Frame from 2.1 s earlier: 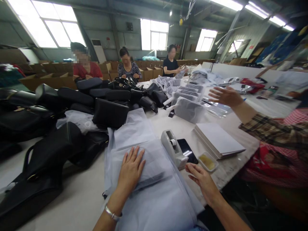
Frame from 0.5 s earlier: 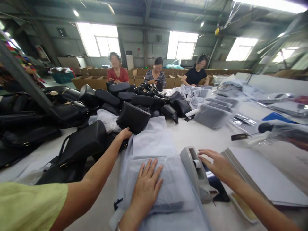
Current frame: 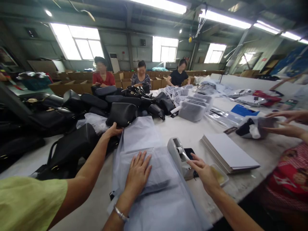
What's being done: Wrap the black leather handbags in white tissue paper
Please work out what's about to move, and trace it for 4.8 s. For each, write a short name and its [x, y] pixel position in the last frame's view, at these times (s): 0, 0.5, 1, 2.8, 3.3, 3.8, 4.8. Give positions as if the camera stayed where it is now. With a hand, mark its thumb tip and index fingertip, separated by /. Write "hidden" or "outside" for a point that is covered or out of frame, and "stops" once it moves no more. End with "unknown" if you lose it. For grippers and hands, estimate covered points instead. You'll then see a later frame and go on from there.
tissue-wrapped handbag: [146, 170] [146, 170] [146, 170] hidden hidden [144, 169] [150, 130]
right hand: [189, 161]/[187, 163] [193, 176]/[190, 178] [186, 162]/[182, 164] unknown

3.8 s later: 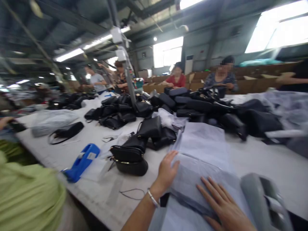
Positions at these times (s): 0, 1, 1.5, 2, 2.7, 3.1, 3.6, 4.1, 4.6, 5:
tissue-wrapped handbag: [198, 183] [216, 146] hidden hidden hidden outside stops
black leather handbag with tag: [129, 160] [129, 160] [129, 160] [131, 161] [142, 172] [178, 180] [206, 186] [204, 186] [206, 186] [206, 184]
left hand: [181, 162]/[181, 154] [199, 141]/[200, 139] [179, 155]/[181, 148] [114, 150]/[111, 145] [125, 181]/[120, 159] [145, 183]/[151, 173] [164, 173]/[177, 172] [193, 192]/[189, 168] stops
right hand: [211, 215]/[199, 190] [248, 149]/[248, 141] unknown

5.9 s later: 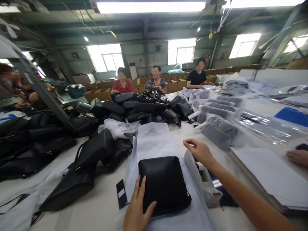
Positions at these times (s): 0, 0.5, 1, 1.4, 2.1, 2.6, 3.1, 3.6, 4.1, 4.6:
white tissue paper sheet: [161, 180] [158, 154] [157, 149] [160, 176] [161, 189] [161, 188] [162, 181] [162, 185] [162, 188] [163, 197]
right hand: [184, 143]/[184, 143] [163, 123]/[168, 120] [168, 131]/[166, 120] [198, 187]/[184, 165] [195, 187]/[191, 172] [189, 186]/[187, 160] [187, 175]/[182, 158] [188, 162]/[183, 158] [196, 191]/[186, 188] [192, 188]/[184, 185]

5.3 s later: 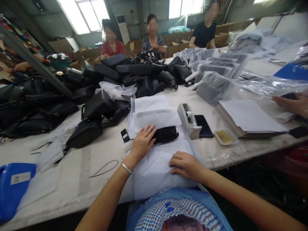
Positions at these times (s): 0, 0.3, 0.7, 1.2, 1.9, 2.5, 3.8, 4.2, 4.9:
white tissue paper sheet: [161, 154] [160, 159] [161, 162] [158, 147] [158, 144] [155, 140] [156, 122] [153, 120] [154, 119]
left hand: [155, 139]/[157, 130] [155, 138]/[156, 129] [150, 132]/[154, 126] [139, 139]/[151, 127] [138, 154]/[152, 128] [142, 135]/[147, 124] [139, 120]/[145, 124] [136, 116]/[143, 122] [136, 112]/[139, 116]
right hand: [171, 172]/[170, 167] [170, 166]/[170, 167] [165, 139]/[167, 140] [160, 124]/[163, 125] [159, 123]/[162, 124] [187, 127]/[178, 118] [173, 111]/[176, 103] [173, 113]/[173, 102] [171, 114]/[169, 110]

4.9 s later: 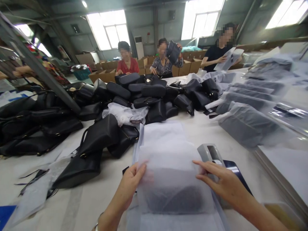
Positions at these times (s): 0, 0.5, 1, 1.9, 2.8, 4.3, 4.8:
white tissue paper sheet: [171, 176] [171, 177] [175, 182] [173, 182] [175, 180] [180, 184] [179, 183]
left hand: [147, 164]/[149, 161] [139, 163]/[130, 150] [146, 187]/[146, 179] [142, 176]/[142, 177] [168, 174]/[166, 160] [171, 170]/[170, 172] [169, 169]/[169, 170]
right hand: [198, 174]/[193, 162] [203, 176]/[198, 164] [211, 182]/[205, 179] [205, 172]/[204, 171] [193, 172]/[193, 165] [183, 188]/[172, 184] [193, 173]/[187, 169]

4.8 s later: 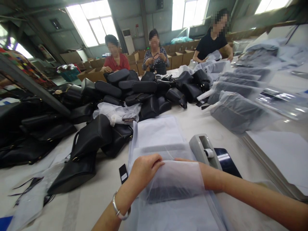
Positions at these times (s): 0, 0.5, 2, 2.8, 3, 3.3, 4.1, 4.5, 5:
white tissue paper sheet: [172, 175] [169, 173] [165, 173] stops
left hand: [162, 162]/[162, 164] [162, 160]/[162, 162] [163, 178]/[167, 164] stops
right hand: [185, 164]/[179, 161] [182, 160]/[179, 154] [214, 168]/[209, 159] [245, 203]/[235, 193] [234, 202]/[229, 197] [246, 196]/[241, 192] [175, 156]/[178, 154] [180, 139]/[184, 134] [224, 178]/[218, 175]

